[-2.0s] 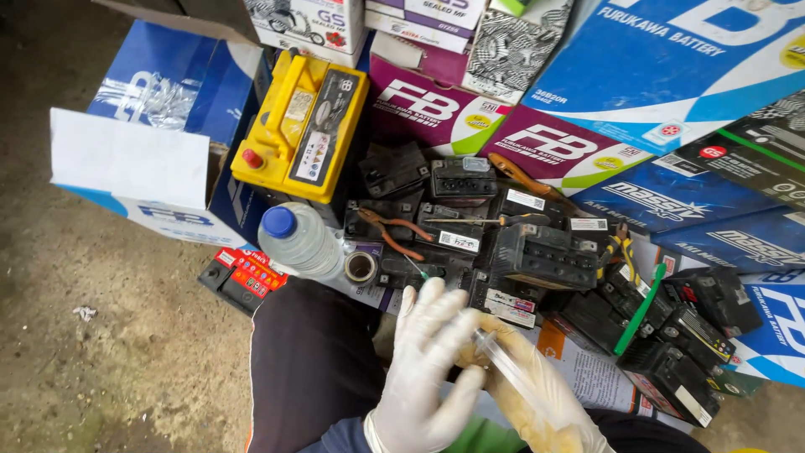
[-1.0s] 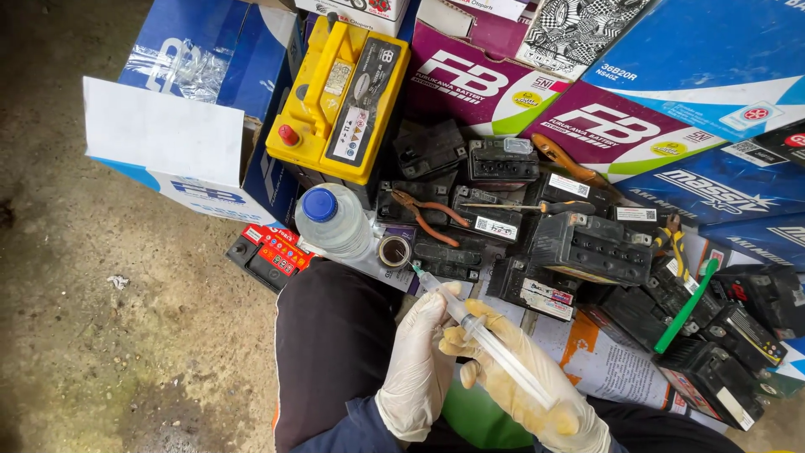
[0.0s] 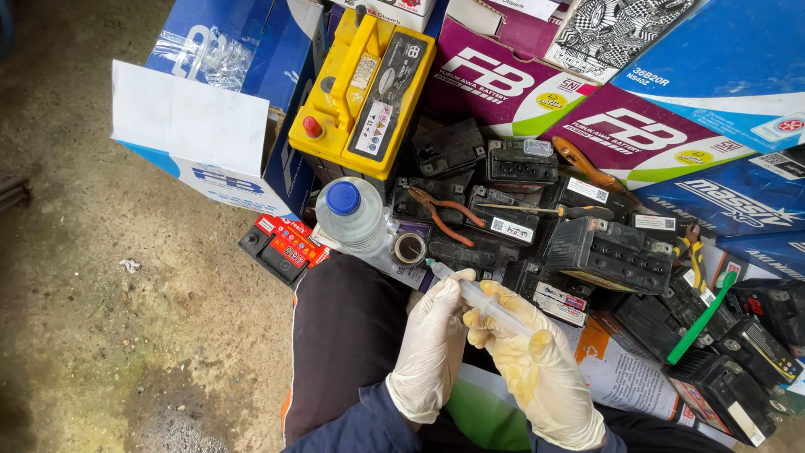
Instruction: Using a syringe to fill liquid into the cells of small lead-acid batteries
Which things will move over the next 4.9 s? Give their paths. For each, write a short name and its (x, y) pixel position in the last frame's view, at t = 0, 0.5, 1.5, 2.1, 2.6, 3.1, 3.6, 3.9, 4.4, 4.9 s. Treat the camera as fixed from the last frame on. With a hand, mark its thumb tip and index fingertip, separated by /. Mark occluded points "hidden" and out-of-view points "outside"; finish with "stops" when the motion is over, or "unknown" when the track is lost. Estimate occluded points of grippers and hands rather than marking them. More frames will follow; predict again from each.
clear plastic syringe with needle: (481, 299) (469, 292) (731, 225) (711, 193) (686, 196) (679, 193) (668, 193) (667, 190) (663, 186) (672, 183)
left hand: (450, 283)/(475, 274) (453, 285)/(475, 274) (721, 222)/(733, 184) (689, 211)/(695, 217) (675, 211)/(679, 217) (672, 207)/(679, 204) (664, 210)/(667, 211) (667, 208)/(667, 211) (669, 205)/(651, 210) (672, 206)/(656, 207)
right hand: (541, 334)/(484, 287) (500, 312)/(485, 291) (785, 223)/(776, 204) (737, 182)/(730, 155) (704, 189)/(700, 168) (699, 181)/(676, 162) (687, 184)/(665, 170) (685, 177)/(666, 163) (688, 168)/(666, 156) (697, 162)/(679, 151)

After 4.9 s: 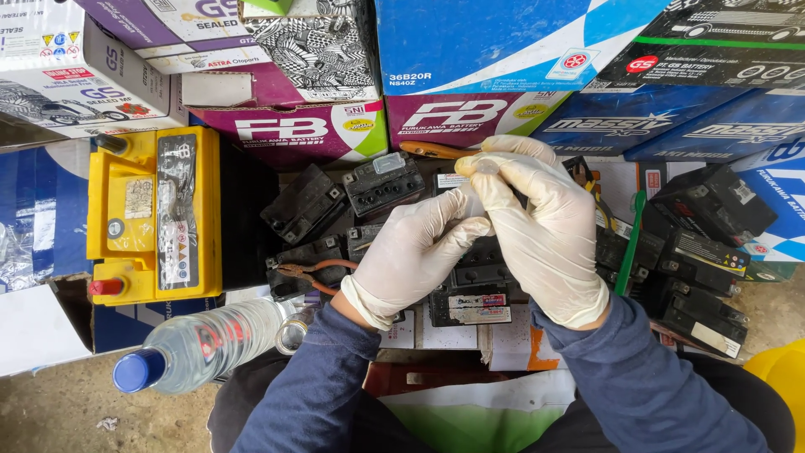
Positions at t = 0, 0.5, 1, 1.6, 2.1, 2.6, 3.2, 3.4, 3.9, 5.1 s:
clear plastic syringe with needle: (475, 198) (484, 188) (490, 184) (491, 181) (513, 174) (572, 290) (405, 424) (397, 428) (366, 410) (363, 364)
left hand: (484, 225)/(481, 222) (486, 229)/(502, 206) (488, 233)/(502, 215) (484, 233)/(502, 225) (486, 244)/(496, 207) (434, 368)/(456, 346) (351, 389)/(379, 376) (348, 392)/(377, 383) (337, 374)/(363, 360) (333, 364)/(358, 347)
right hand: (484, 170)/(466, 162) (495, 142)/(476, 141) (507, 116)/(484, 114) (506, 115)/(485, 106) (509, 193)/(488, 166) (594, 295)/(609, 273) outside/(417, 386) outside/(389, 386) outside/(357, 382) (397, 365)/(381, 345)

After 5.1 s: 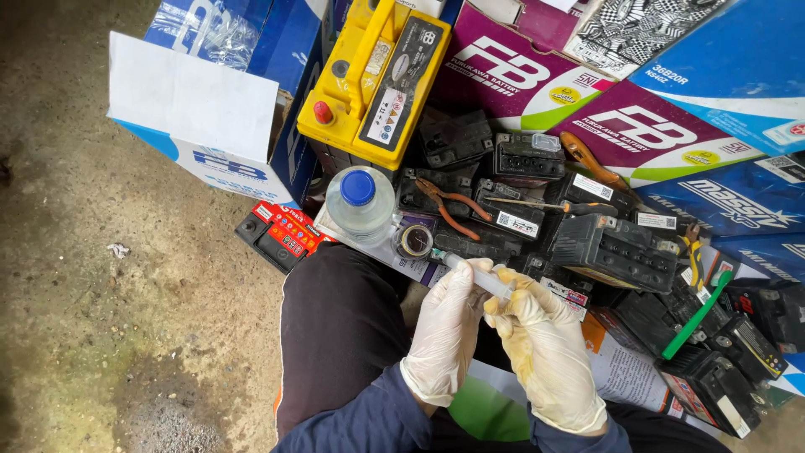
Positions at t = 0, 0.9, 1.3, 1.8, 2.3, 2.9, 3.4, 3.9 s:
clear plastic syringe with needle: (485, 281) (733, 284) (752, 215) (716, 194) (717, 192) (694, 196) (696, 208) (692, 206)
left hand: (466, 268)/(490, 265) (654, 338)/(675, 323) (721, 241)/(738, 215) (689, 218)/(708, 199) (691, 217)/(705, 206) (679, 216)/(688, 212) (706, 189)/(681, 219) (709, 188)/(706, 211)
right hand: (518, 294)/(501, 275) (782, 281)/(784, 265) (803, 203)/(799, 175) (752, 187)/(751, 157) (756, 182)/(754, 153) (721, 186)/(717, 163) (703, 198)/(714, 178) (707, 191)/(699, 169)

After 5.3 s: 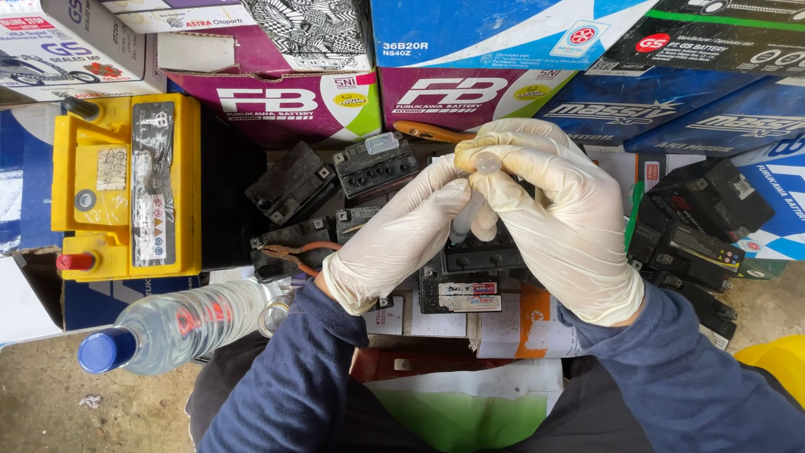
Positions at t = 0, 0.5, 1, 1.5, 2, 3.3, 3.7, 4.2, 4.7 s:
clear plastic syringe with needle: (469, 205) (472, 207) (487, 192) (504, 180) (491, 191) (355, 420) (374, 402) (360, 395) (357, 388)
left hand: (471, 184)/(483, 204) (474, 188)/(486, 200) (475, 193)/(499, 211) (484, 198)/(519, 199) (482, 210)/(507, 205) (347, 414)/(346, 396) (333, 377)/(366, 334) (328, 364)/(356, 338) (325, 365)/(355, 338)
right hand: (480, 164)/(469, 155) (479, 166)/(475, 157) (506, 134)/(498, 129) (529, 106)/(515, 107) (518, 157)/(517, 100) outside/(352, 364) outside/(351, 378) outside/(335, 374) outside/(343, 368)

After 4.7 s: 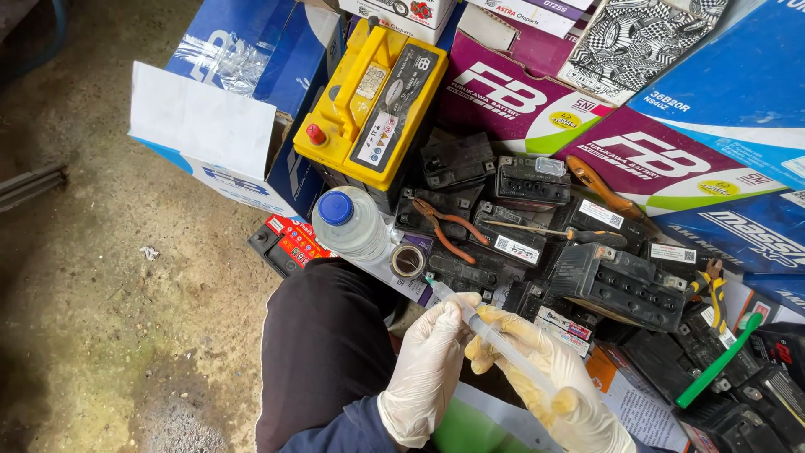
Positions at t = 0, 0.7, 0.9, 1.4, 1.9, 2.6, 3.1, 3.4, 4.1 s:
clear plastic syringe with needle: (491, 335) (467, 315) (474, 315) (694, 298) (754, 256) (724, 230) (709, 234) (704, 242) (702, 242)
left hand: (453, 307)/(479, 300) (452, 310)/(477, 302) (456, 311)/(483, 306) (618, 349)/(641, 354) (724, 283)/(731, 245) (707, 250)/(708, 260) (695, 253)/(702, 256) (688, 223)/(665, 254) (736, 215)/(708, 262)
right hand: (571, 398)/(483, 313) (495, 342)/(477, 324) (500, 351)/(481, 315) (716, 317)/(717, 292) (798, 253)/(790, 217) (760, 214)/(740, 183) (751, 218)/(722, 194) (738, 223)/(707, 209) (720, 224)/(707, 204)

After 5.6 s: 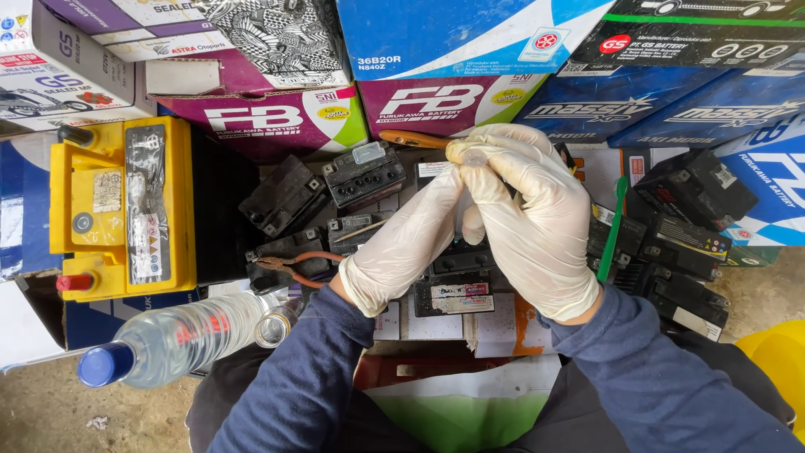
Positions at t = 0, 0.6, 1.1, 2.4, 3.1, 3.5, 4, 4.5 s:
left hand: (457, 171)/(470, 222) (462, 173)/(478, 211) (462, 183)/(480, 146) (456, 178)/(480, 145) (458, 182)/(481, 143) (457, 183)/(477, 144) (457, 181)/(481, 144) (457, 179)/(485, 155)

